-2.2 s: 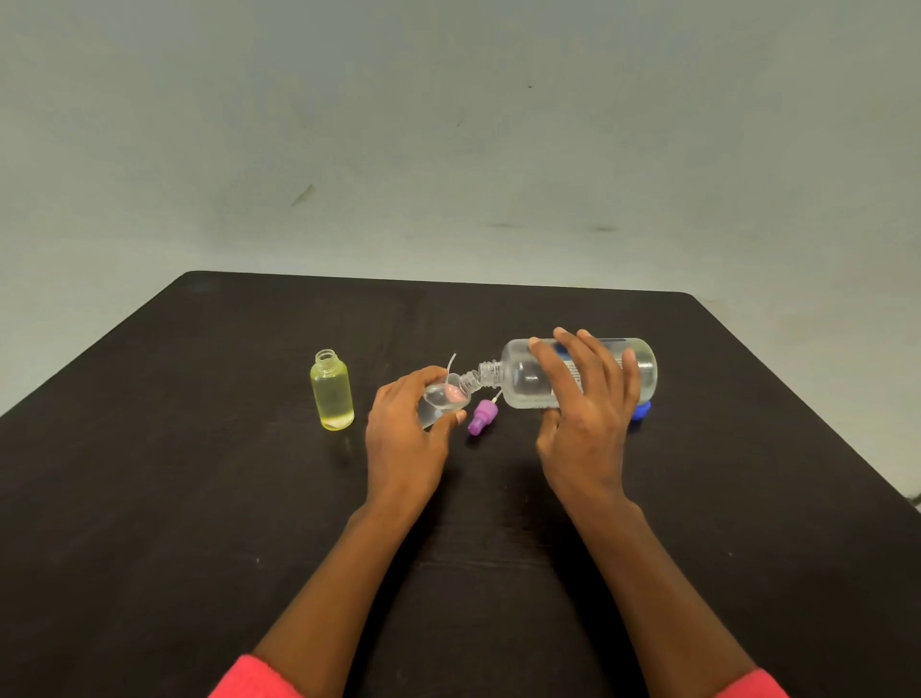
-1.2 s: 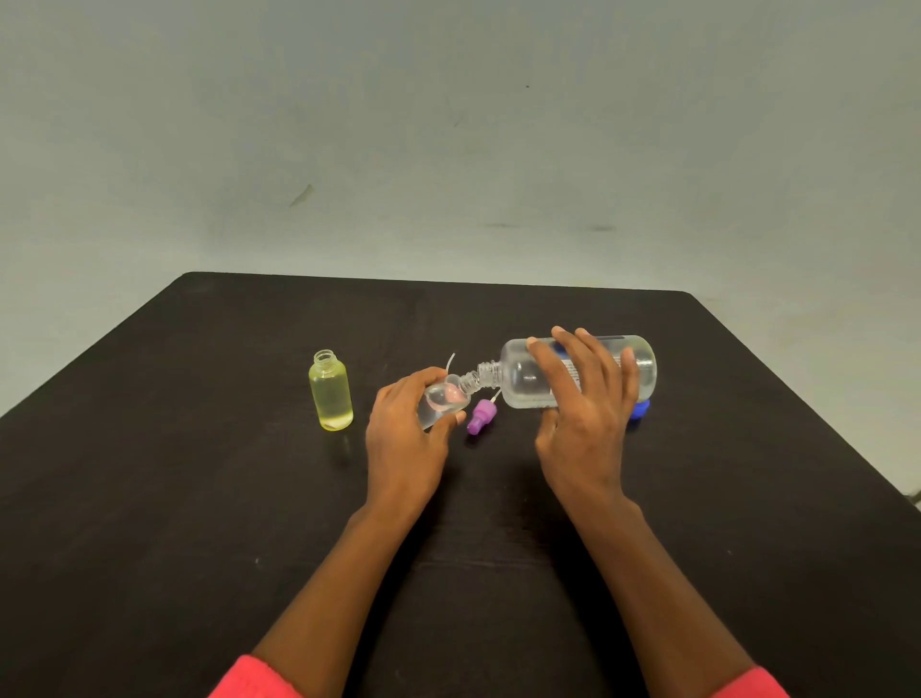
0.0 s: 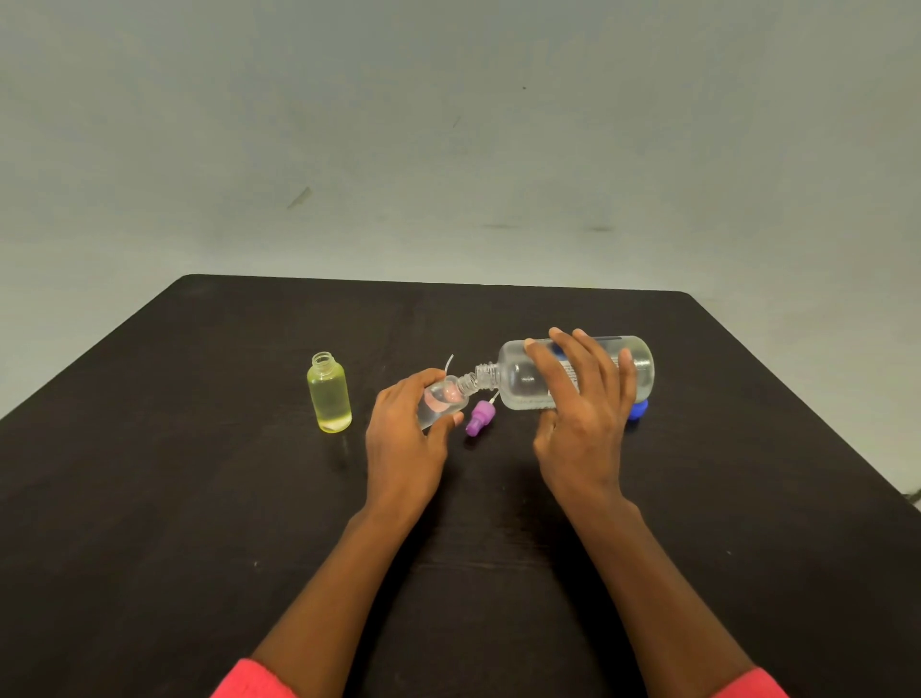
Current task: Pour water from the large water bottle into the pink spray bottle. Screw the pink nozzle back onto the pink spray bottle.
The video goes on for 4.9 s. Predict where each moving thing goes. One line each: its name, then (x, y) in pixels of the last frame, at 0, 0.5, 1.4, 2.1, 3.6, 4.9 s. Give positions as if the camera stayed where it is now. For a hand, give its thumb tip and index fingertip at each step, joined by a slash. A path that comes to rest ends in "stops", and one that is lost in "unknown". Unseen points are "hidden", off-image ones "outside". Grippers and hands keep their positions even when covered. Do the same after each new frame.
small clear spray bottle: (439, 403) (439, 402) (440, 402) (440, 402) (422, 392) (404, 391)
left hand: (453, 417)/(448, 374) (453, 415)/(448, 374) (455, 414)/(448, 373) (455, 416)/(449, 374) (441, 395)/(419, 370) (420, 392)/(399, 368)
right hand: (570, 409)/(543, 340) (566, 407)/(543, 337) (567, 406)/(541, 339) (567, 406)/(542, 340) (529, 373)/(598, 329) (442, 424)/(443, 394)

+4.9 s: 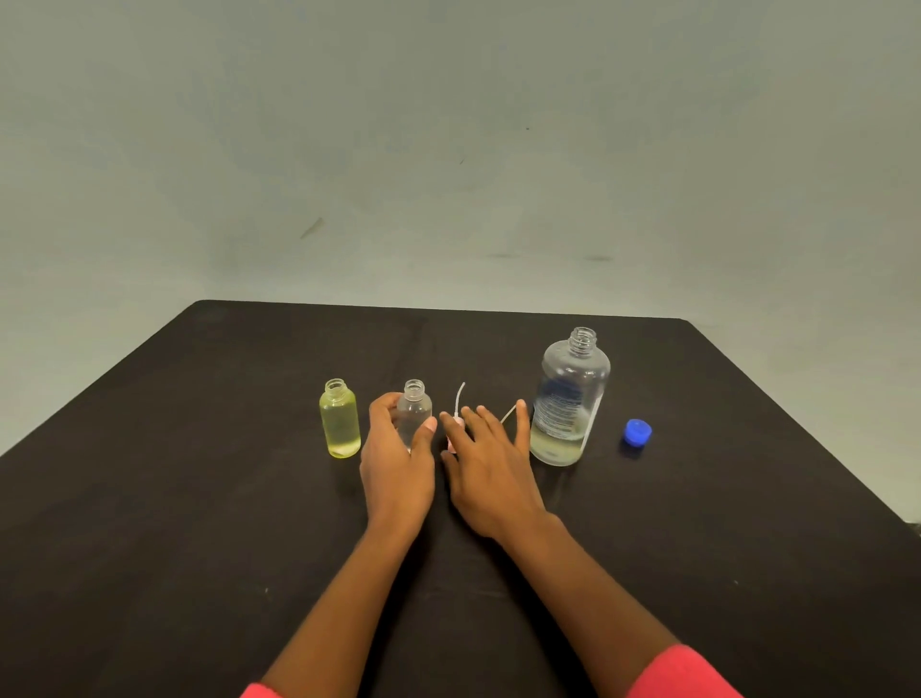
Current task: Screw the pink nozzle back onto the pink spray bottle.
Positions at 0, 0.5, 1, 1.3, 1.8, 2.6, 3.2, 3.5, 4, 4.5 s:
small clear spray bottle: (413, 417) (416, 414) (426, 417) (431, 417) (454, 423) (462, 429) stops
pink spray nozzle: (456, 425) (493, 382) (518, 391) (522, 397) (496, 388) (484, 397) stops
left hand: (429, 419)/(409, 395) (432, 417)/(411, 395) (444, 422)/(423, 394) (448, 423)/(429, 393) (466, 435)/(459, 396) (479, 437)/(473, 400) stops
right hand: (450, 450)/(450, 420) (480, 404)/(471, 374) (508, 388)/(515, 365) (515, 385)/(510, 381) (492, 394)/(505, 366) (464, 410)/(500, 350) (482, 397)/(507, 352) (478, 405)/(488, 376) (484, 401)/(489, 374) (487, 400)/(490, 374)

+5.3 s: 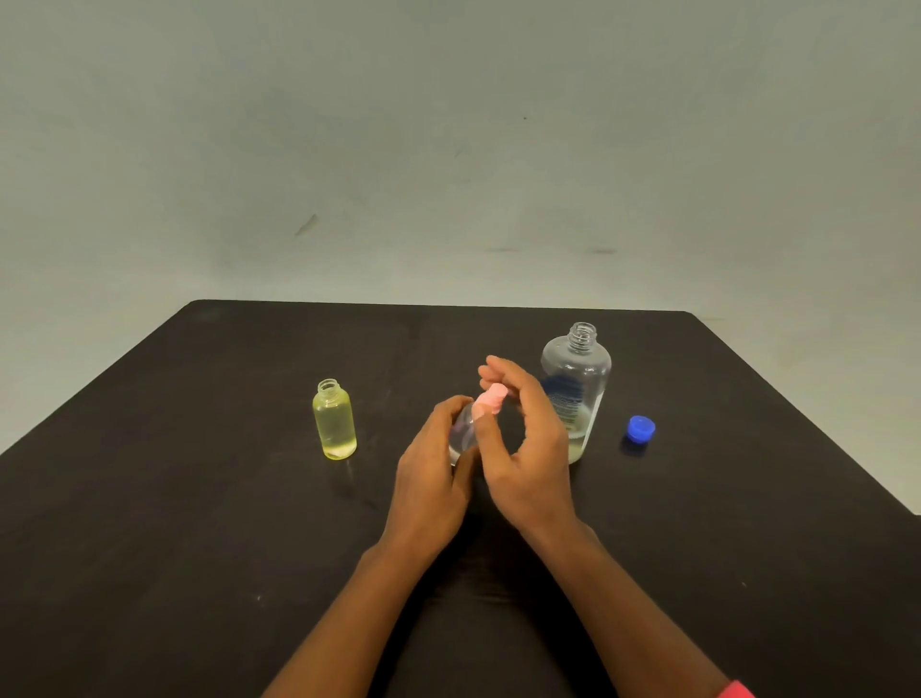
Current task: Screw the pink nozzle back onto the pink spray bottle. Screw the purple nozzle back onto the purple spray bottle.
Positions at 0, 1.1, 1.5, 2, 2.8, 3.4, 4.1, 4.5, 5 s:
small clear spray bottle: (465, 433) (423, 424) stops
pink spray nozzle: (489, 400) (423, 384) stops
purple spray nozzle: hidden hidden hidden (497, 382) (543, 373) (614, 363) (547, 367) (494, 387) (484, 385)
small yellow-tinted spray bottle: (334, 420) (334, 420) (334, 420) (334, 420) (332, 408) (455, 417) (475, 428) (468, 431) (461, 430)
left hand: (480, 442)/(481, 402) (437, 421)/(419, 389) (443, 420)/(400, 379) (407, 399)/(342, 341) (347, 401)/(312, 382) (477, 420)/(451, 381) (492, 438)/(477, 395) (485, 437)/(474, 392) (476, 431)/(462, 396)
right hand: (480, 400)/(487, 362) (463, 454)/(459, 407) (480, 457)/(463, 422) (482, 409)/(481, 373) (539, 383)/(550, 358) (620, 370)/(653, 329) (553, 368)/(564, 335) (496, 395)/(494, 357) (476, 405)/(484, 355)

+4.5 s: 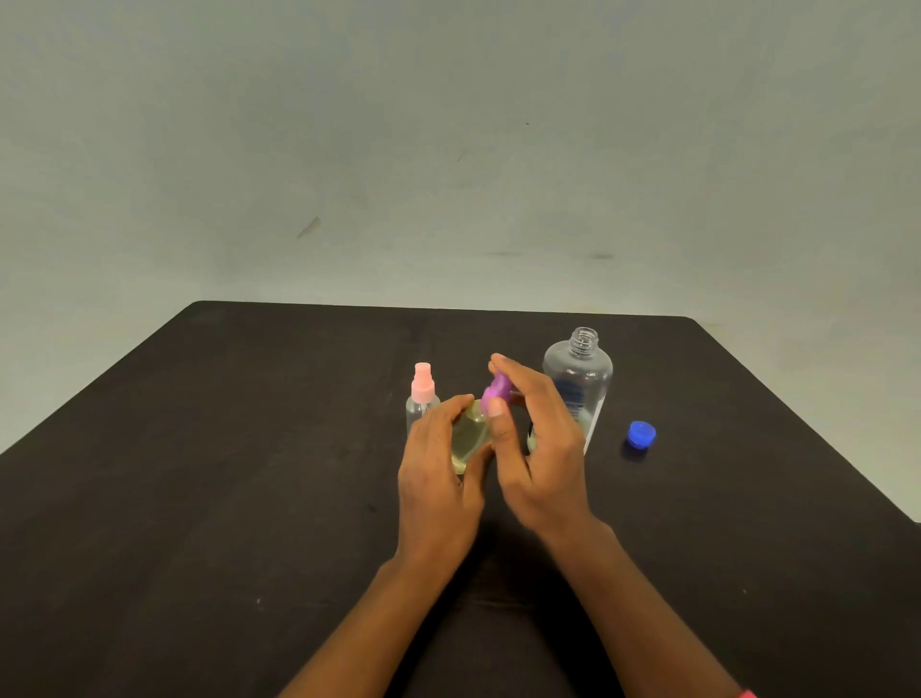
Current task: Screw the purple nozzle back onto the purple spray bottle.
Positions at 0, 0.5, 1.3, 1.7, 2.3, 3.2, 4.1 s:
right hand: (497, 399)/(496, 361) (477, 409)/(486, 359) (473, 406)/(495, 379) (475, 395)/(492, 361) (468, 408)/(493, 358) (475, 400)/(475, 367) (478, 401)/(481, 374)

